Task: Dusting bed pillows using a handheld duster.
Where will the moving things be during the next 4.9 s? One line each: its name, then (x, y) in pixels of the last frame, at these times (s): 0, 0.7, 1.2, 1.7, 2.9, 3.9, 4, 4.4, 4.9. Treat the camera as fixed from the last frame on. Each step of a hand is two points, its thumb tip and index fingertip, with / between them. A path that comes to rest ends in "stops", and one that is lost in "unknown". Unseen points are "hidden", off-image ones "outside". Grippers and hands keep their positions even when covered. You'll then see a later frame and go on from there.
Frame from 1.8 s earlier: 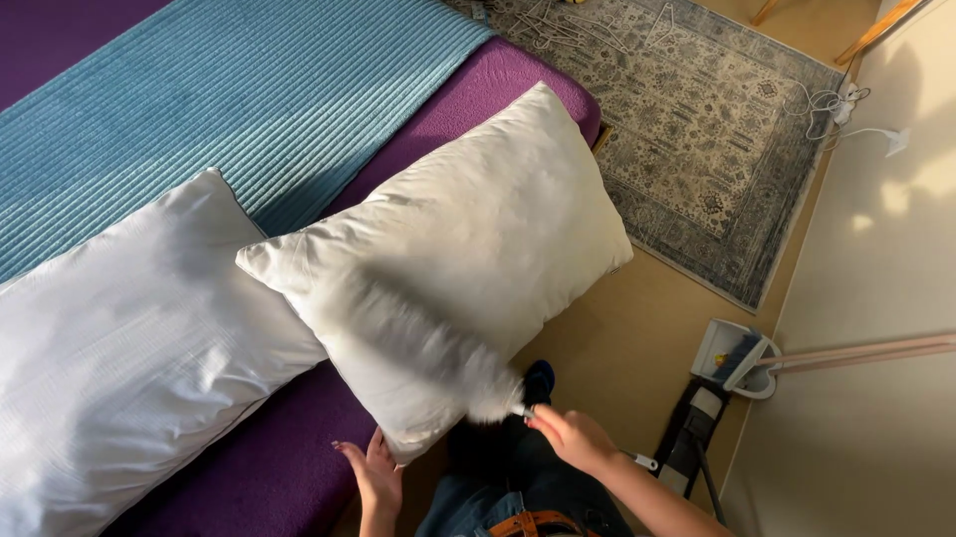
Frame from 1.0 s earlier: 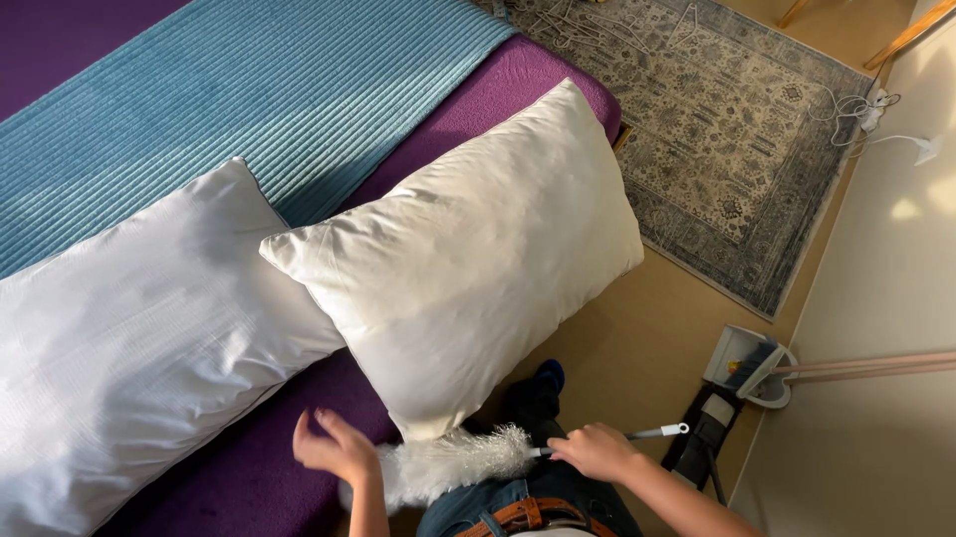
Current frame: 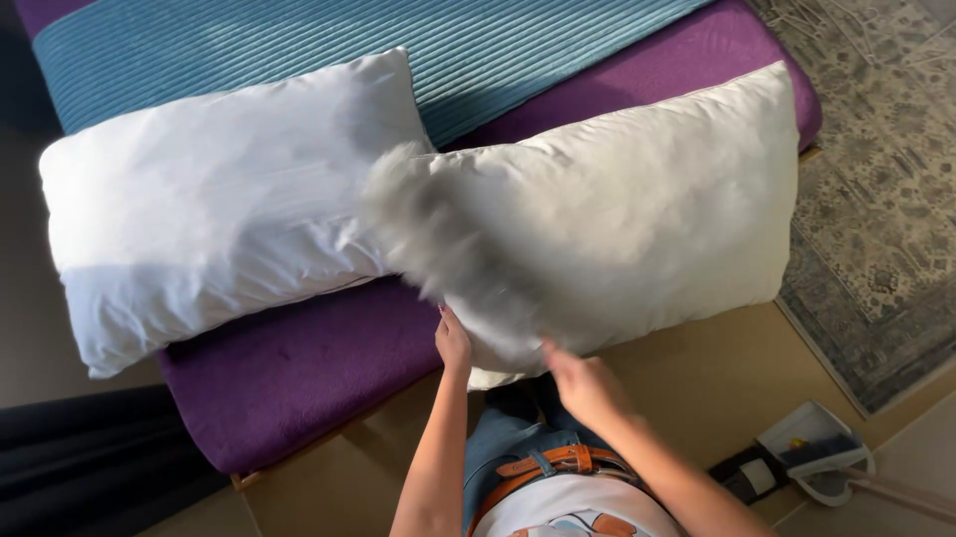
fluffy white duster: (475, 272) (468, 328) (489, 333) (510, 325) (777, 300) (789, 196) (790, 186) (801, 280) (558, 266)
cream pillow: (612, 231) (588, 214) (588, 214) (588, 214) (622, 237) (681, 161) (634, 166) (634, 219) (643, 176)
left hand: (444, 306)/(465, 323) (454, 350)/(455, 352) (434, 361)/(465, 359) (413, 370)/(461, 364) (486, 221)/(490, 220) (529, 281)/(513, 260) (518, 280)/(521, 251) (543, 345)/(501, 340) (510, 272)/(507, 277)
right hand: (552, 363)/(541, 342) (569, 394)/(547, 365) (588, 392)/(567, 364) (599, 409)/(585, 381) (723, 312)/(715, 335) (741, 205)/(712, 210) (734, 209)/(706, 213) (752, 296)/(735, 314) (661, 348)/(657, 357)

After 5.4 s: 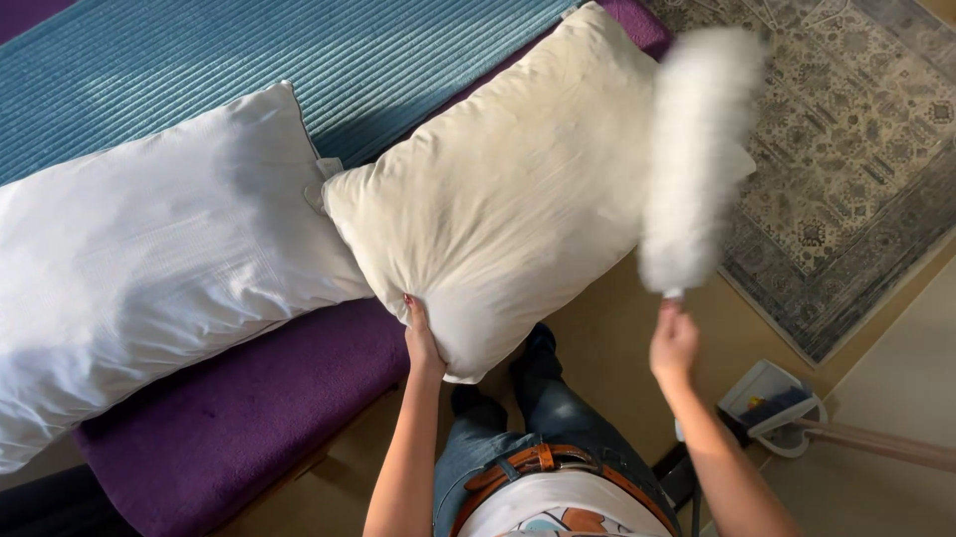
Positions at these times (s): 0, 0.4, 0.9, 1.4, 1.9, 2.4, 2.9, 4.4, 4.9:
fluffy white duster: (693, 191) (669, 210) (482, 223) (720, 82) (672, 70) (650, 99) (584, 186) (431, 406) (502, 444)
cream pillow: (523, 191) (529, 203) (533, 189) (526, 189) (537, 209) stops
left hand: (409, 296)/(425, 301) (420, 319)/(428, 320) (418, 324)/(380, 321) (464, 295)/(416, 284) (466, 299)/(418, 290) (467, 295)/(420, 282) (449, 325)/(424, 301) (470, 409)/(470, 396) (451, 438)/(472, 411)
right hand: (667, 307)/(662, 321) (696, 298)/(692, 323) (591, 306)/(583, 282) (729, 169)/(729, 141) (724, 133)/(713, 121) (716, 171)/(706, 157) (635, 288)/(629, 276) (526, 411)/(495, 395) (586, 413)/(543, 413)

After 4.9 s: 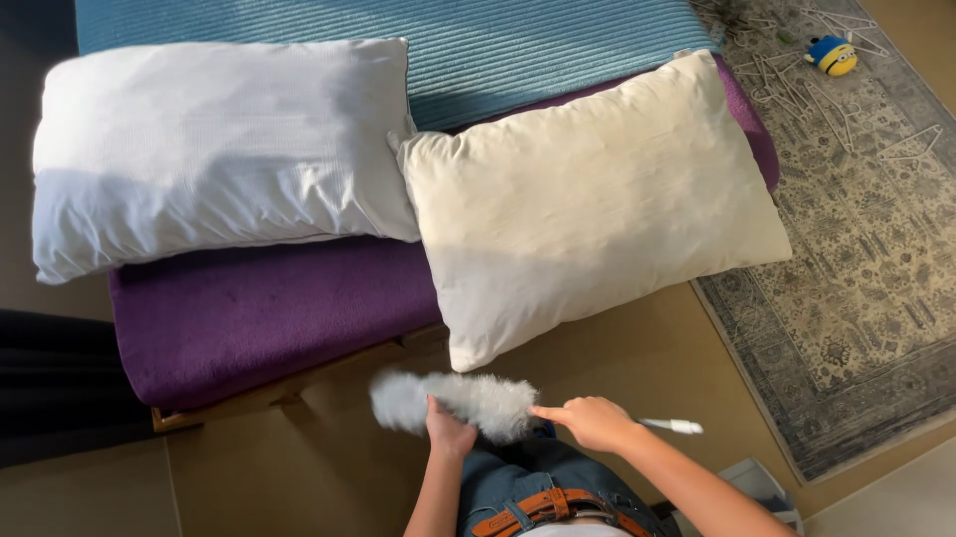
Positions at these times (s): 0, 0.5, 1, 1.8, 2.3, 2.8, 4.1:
fluffy white duster: (478, 406) (490, 336) (562, 438) (558, 294) (525, 317) (492, 302) (684, 220)
cream pillow: (586, 206) (586, 206) (607, 212) (584, 195) (588, 193) (596, 203) (562, 212)
left hand: (430, 393)/(457, 379) (374, 357)/(401, 357) (466, 307)/(455, 322) (450, 266)/(479, 272) (434, 246)/(464, 252) (438, 253)/(470, 259) (408, 290)/(366, 293)
right hand: (564, 408)/(525, 393) (571, 395)/(551, 371) (657, 498)/(653, 505) (590, 378)/(584, 377) (563, 389)/(567, 388) (552, 387)/(555, 384) (676, 318)/(672, 315)

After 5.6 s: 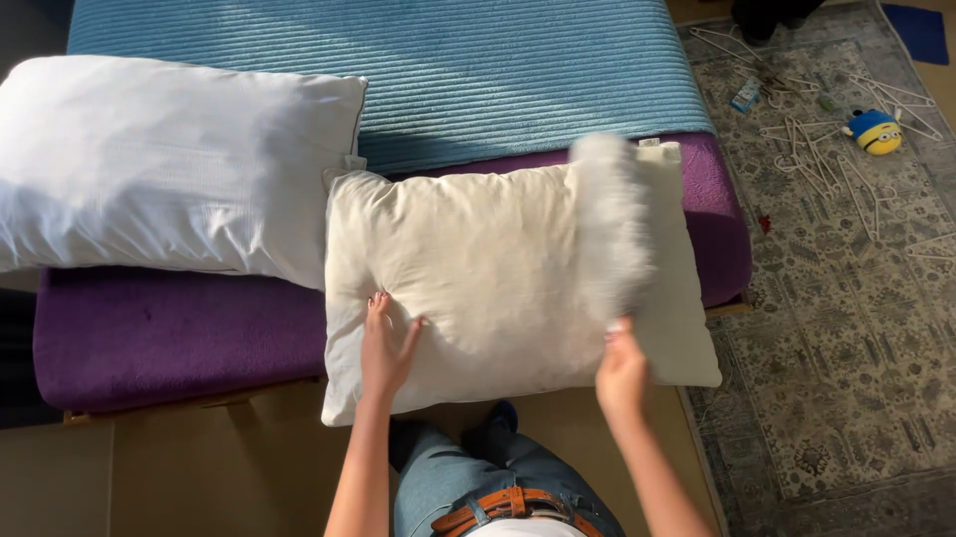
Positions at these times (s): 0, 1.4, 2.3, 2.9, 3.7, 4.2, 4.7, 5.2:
fluffy white duster: (614, 246) (337, 411) (389, 411) (398, 485) (577, 400) (587, 397) (411, 366) (733, 394)
cream pillow: (511, 283) (511, 283) (511, 283) (511, 283) (498, 279) (502, 278) (493, 272) (493, 272)
left hand: (417, 324)/(381, 299) (335, 406)/(353, 398) (264, 393)/(306, 387) (361, 341)/(373, 366) (363, 322)/(396, 327) (355, 327)/(393, 334) (329, 342)/(310, 315) (399, 334)/(365, 300)
right hand: (613, 342)/(616, 322) (406, 430)/(390, 405) (464, 457)/(450, 431) (470, 536)/outside (569, 506)/(574, 501) (563, 499)/(565, 496) (489, 445)/(498, 448) (688, 463)/(678, 467)

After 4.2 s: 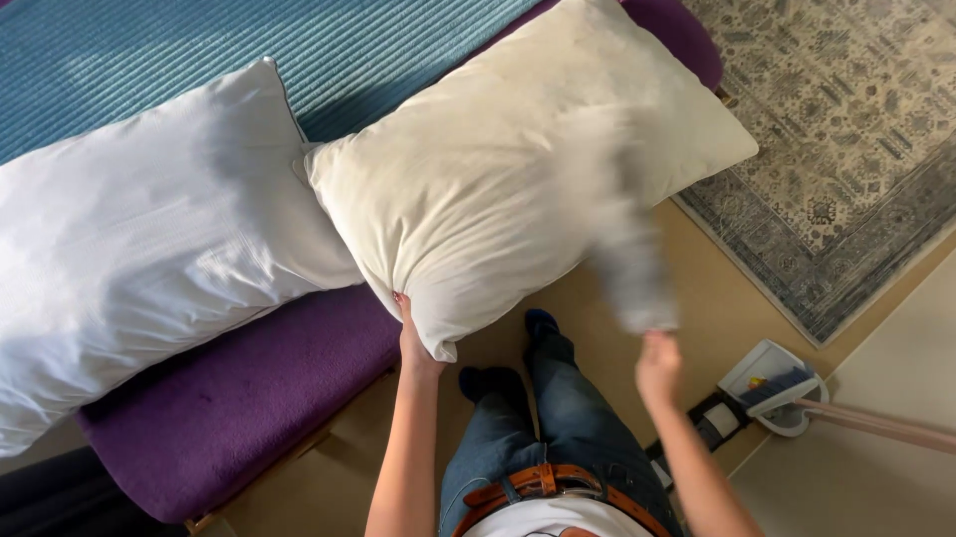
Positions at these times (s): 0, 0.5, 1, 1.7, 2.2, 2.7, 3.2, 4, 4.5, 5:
fluffy white duster: (624, 246) (464, 305) (746, 169) (686, 38) (688, 38) (638, 209) (563, 244) (481, 373) (459, 359) (482, 342)
left hand: (397, 297)/(430, 289) (387, 319)/(352, 306) (440, 281)/(390, 268) (504, 220)/(433, 217) (500, 228)/(434, 224) (499, 222)/(433, 218) (497, 232)/(436, 214) (404, 379)/(414, 373) (388, 401)/(414, 371) (401, 394)/(392, 398)
right hand: (651, 337)/(650, 335) (574, 327)/(581, 326) (737, 246)/(729, 255) (704, 110)/(698, 117) (698, 90)/(694, 99) (684, 269)/(685, 274) (644, 284)/(645, 288) (553, 361)/(563, 358) (539, 362)/(546, 354) (566, 357)/(565, 342)

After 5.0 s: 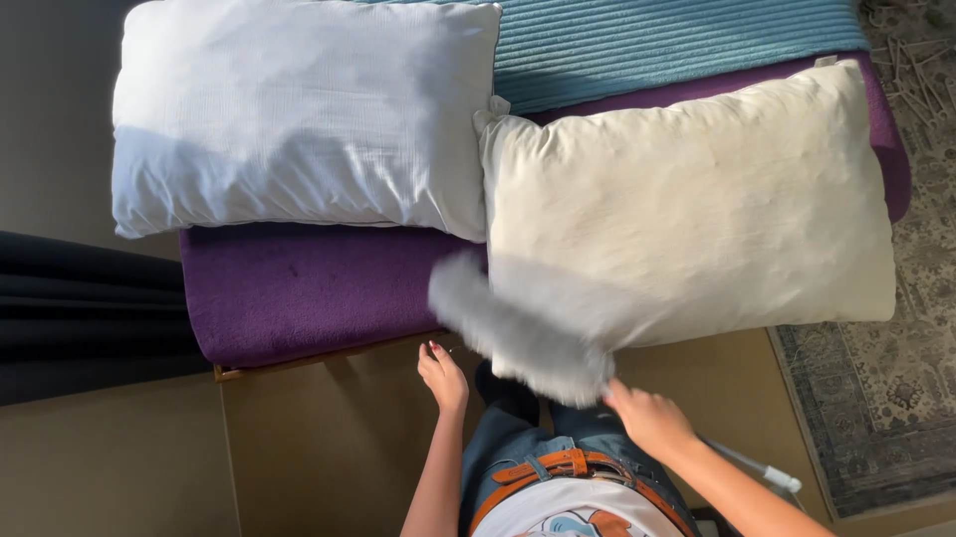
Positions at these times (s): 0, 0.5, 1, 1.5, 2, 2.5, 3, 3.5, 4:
fluffy white duster: (538, 343) (649, 297) (545, 258) (590, 127) (575, 131) (591, 184) (573, 303) (582, 280) (683, 323)
left hand: (437, 347)/(425, 346) (424, 336)/(433, 340) (463, 322)/(474, 335) (449, 372)/(461, 375) (488, 329)/(503, 332) (440, 351)/(490, 339) (404, 369)/(448, 353) (448, 325)/(460, 324) (482, 286)/(513, 291)
right hand: (610, 401)/(614, 386) (763, 376)/(757, 369) (616, 334)/(618, 333) (635, 219)/(638, 224) (615, 234)/(614, 238) (645, 308)/(642, 291) (627, 391)/(624, 378) (581, 400)/(596, 408) (687, 409)/(669, 431)

